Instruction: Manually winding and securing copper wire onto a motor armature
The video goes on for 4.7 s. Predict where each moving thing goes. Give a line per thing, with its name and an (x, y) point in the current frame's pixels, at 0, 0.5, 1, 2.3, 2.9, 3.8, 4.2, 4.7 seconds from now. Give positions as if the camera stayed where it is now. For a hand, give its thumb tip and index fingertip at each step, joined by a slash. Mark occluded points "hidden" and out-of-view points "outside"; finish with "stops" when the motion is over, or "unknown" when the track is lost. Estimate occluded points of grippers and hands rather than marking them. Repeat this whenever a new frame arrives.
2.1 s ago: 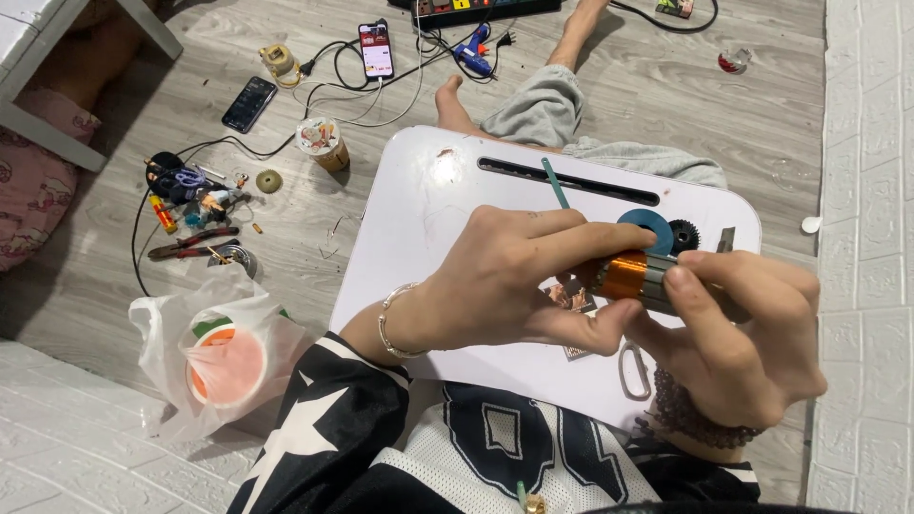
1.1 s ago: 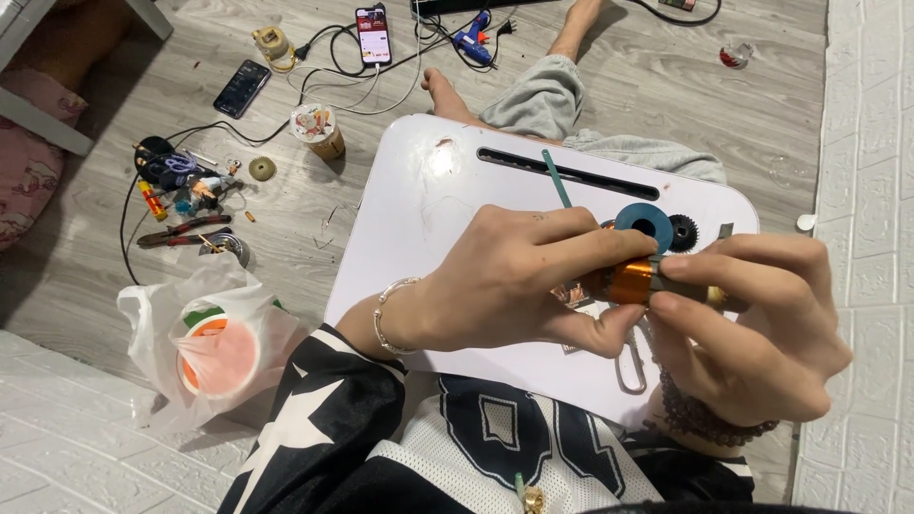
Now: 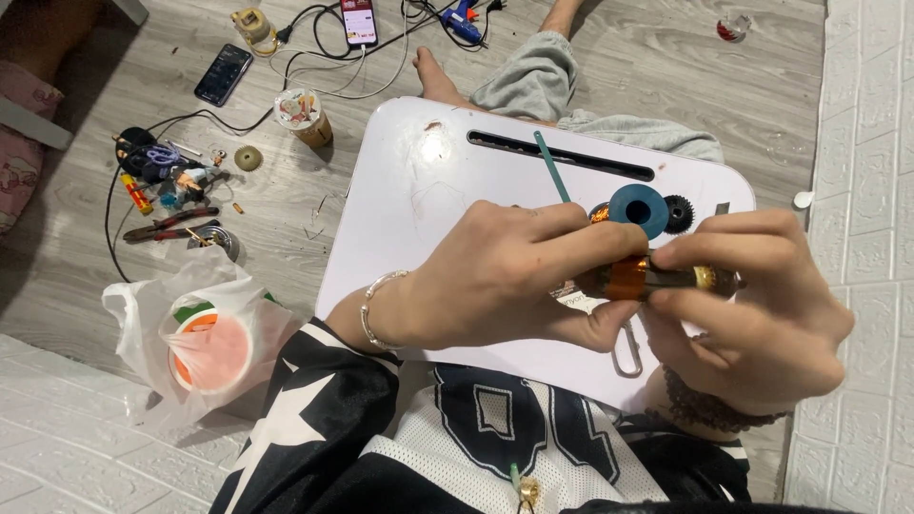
motor armature with copper winding: (650, 278) (667, 234) (668, 236) (682, 242) (659, 244) (662, 249) stops
left hand: (628, 304)/(639, 242) (650, 265)/(648, 223) (649, 263)/(647, 223) (662, 272)/(662, 238) (631, 278)/(633, 205) (632, 276)/(640, 215) stops
right hand: (639, 305)/(654, 309) (672, 280)/(689, 273) (662, 280)/(689, 275) (666, 258)/(693, 275) (670, 268)/(684, 290) (655, 280)/(667, 283) (647, 282)/(666, 280) (647, 291)/(667, 289)

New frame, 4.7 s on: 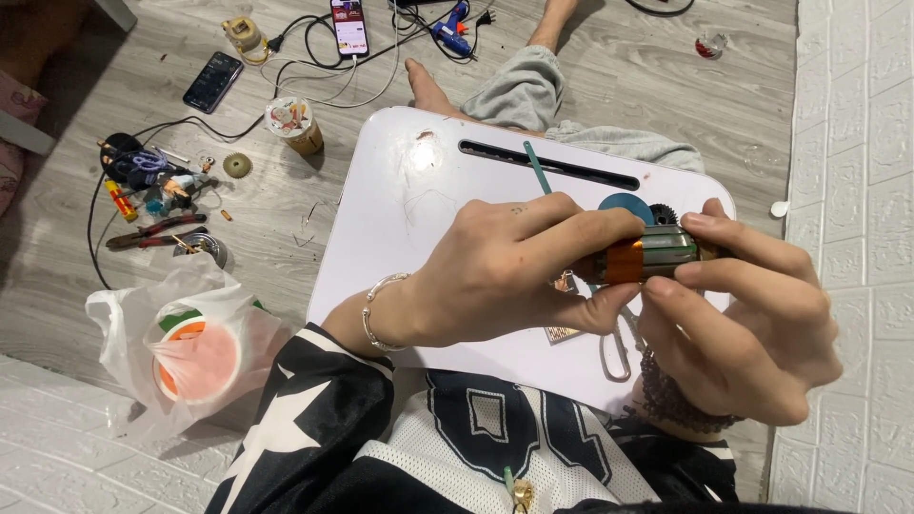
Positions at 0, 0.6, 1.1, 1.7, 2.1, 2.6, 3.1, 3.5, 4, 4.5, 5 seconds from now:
motor armature with copper winding: (651, 254) (650, 258) (651, 259) (651, 272) (655, 271) (666, 242) (669, 234) (649, 241) (640, 220) (634, 213) (617, 253)
left hand: (623, 279)/(636, 224) (626, 283)/(635, 229) (619, 278)/(633, 229) (617, 298)/(634, 238) (624, 301)/(642, 242) (639, 272)/(650, 237) (639, 251)/(659, 232) (622, 261)/(640, 228) (610, 235)/(638, 203) (601, 246)/(624, 197) (583, 283)/(605, 233)
right hand: (635, 293)/(656, 291) (643, 277)/(650, 294) (646, 299)/(667, 307) (638, 300)/(652, 314) (639, 303)/(661, 305) (660, 283)/(678, 284) (648, 269)/(670, 269) (631, 285)/(654, 275) (615, 267)/(635, 246) (617, 264)/(656, 251) (594, 292)/(612, 283)

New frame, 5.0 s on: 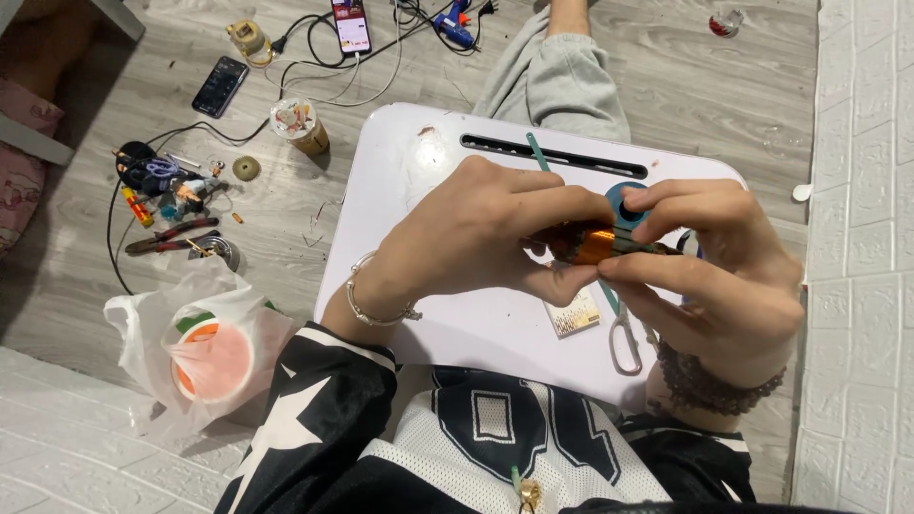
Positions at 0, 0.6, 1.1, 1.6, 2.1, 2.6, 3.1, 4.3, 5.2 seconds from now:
motor armature with copper winding: (617, 243) (616, 245) (619, 232) (625, 224) (622, 231) (622, 230) (622, 241) (623, 243) (634, 226)
left hand: (582, 274)/(603, 223) (584, 268)/(606, 215) (589, 260)/(605, 202) (599, 249)/(608, 200) (594, 261)/(606, 200) (588, 255)/(602, 199) (589, 267)/(601, 214) (585, 271)/(606, 215) (606, 257)/(614, 202)
right hand: (596, 283)/(613, 273) (660, 217)/(679, 235) (601, 267)/(625, 254) (612, 246)/(631, 234) (608, 254)/(629, 267) (609, 261)/(621, 259) (621, 267)/(642, 269) (614, 275)/(633, 270) (622, 270)/(638, 263)

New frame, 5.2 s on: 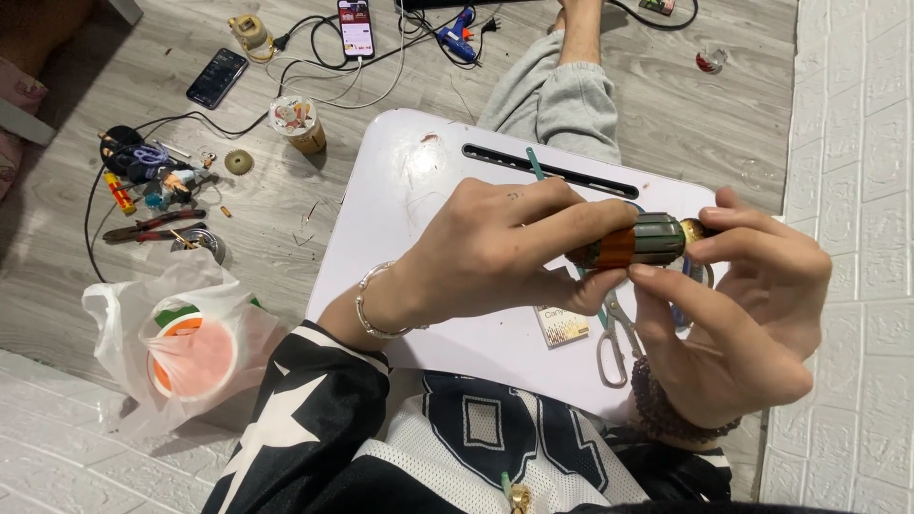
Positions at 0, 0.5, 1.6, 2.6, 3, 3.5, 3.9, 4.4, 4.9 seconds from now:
motor armature with copper winding: (641, 241) (646, 235) (658, 227) (666, 246) (672, 235) (679, 253) (684, 265) (682, 262) (688, 267)
left hand: (613, 270)/(627, 217) (617, 259)/(630, 206) (635, 261)/(629, 205) (633, 286)/(638, 203) (633, 271)/(646, 198) (635, 264)/(659, 216) (644, 268)/(669, 233) (643, 267)/(666, 230) (650, 281)/(673, 236)
right hand: (627, 284)/(643, 278) (671, 264)/(676, 266) (660, 306)/(656, 281) (634, 285)/(643, 306) (648, 261)/(639, 300) (672, 294)/(762, 212) (633, 266)/(750, 221) (647, 315)/(795, 245) (676, 285)/(794, 254)

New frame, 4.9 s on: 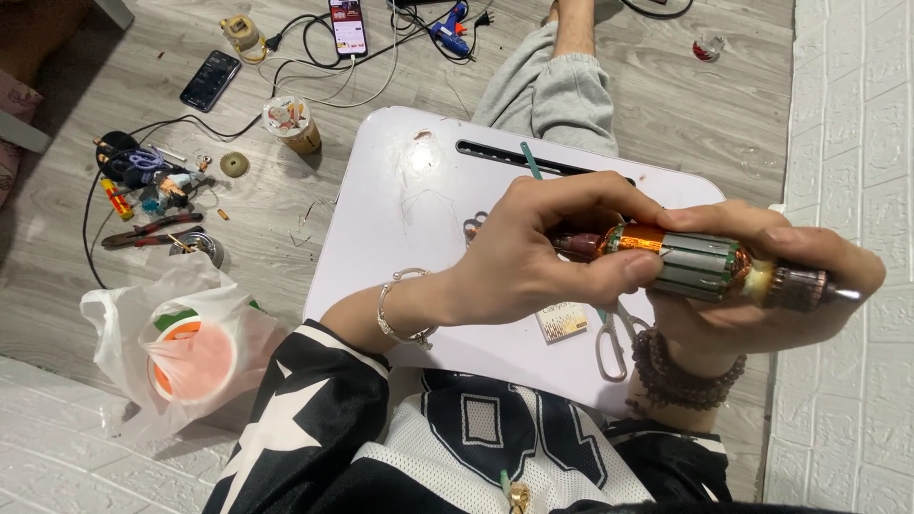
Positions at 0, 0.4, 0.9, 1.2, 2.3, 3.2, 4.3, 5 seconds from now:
motor armature with copper winding: (683, 263) (694, 257) (689, 265) (680, 254) (670, 234) (662, 251) (654, 227) (658, 242)
left hand: (644, 278)/(667, 231) (649, 292)/(678, 225) (642, 313)/(666, 230) (643, 288)/(659, 222) (644, 252)/(654, 215) (636, 270)/(646, 216) (635, 240)/(647, 203) (609, 274)/(653, 204)
right hand: (671, 281)/(789, 248) (689, 277)/(791, 244) (649, 296)/(790, 249) (644, 284)/(775, 237) (642, 251)/(787, 232) (648, 275)/(680, 260) (618, 227)/(651, 201) (613, 260)/(656, 230)

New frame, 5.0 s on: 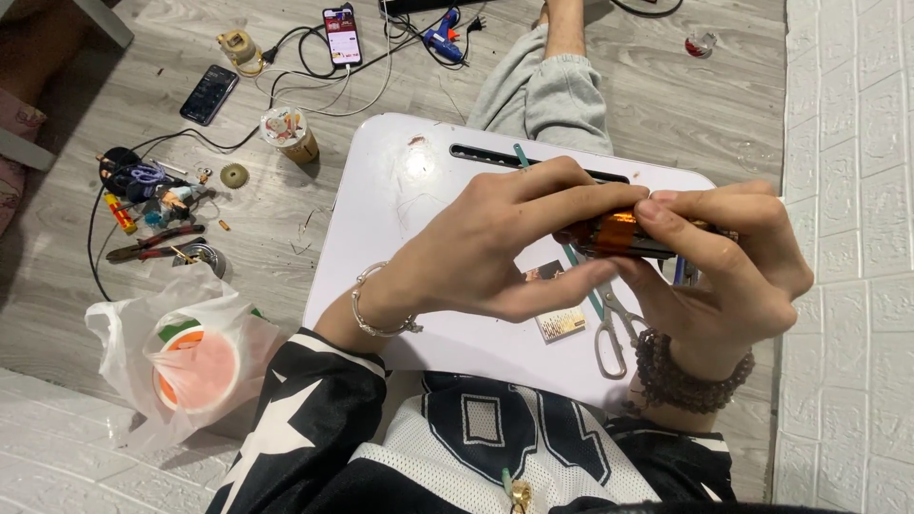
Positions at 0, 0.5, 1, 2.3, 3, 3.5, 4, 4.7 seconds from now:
motor armature with copper winding: (646, 236) (641, 234) (647, 263) (647, 253) (638, 267) (636, 262) (607, 241) (595, 293)
left hand: (598, 269)/(636, 198) (610, 258)/(635, 204) (619, 297)/(636, 227) (617, 279)/(632, 218) (624, 279)/(621, 232) (610, 281)/(623, 218) (587, 272)/(606, 220) (578, 298)/(582, 250)
right hand: (603, 255)/(644, 224) (601, 246)/(638, 228) (612, 288)/(666, 282) (696, 270)/(755, 217) (637, 301)/(677, 263) (633, 292)/(670, 273) (604, 271)/(624, 247) (596, 319)/(617, 271)

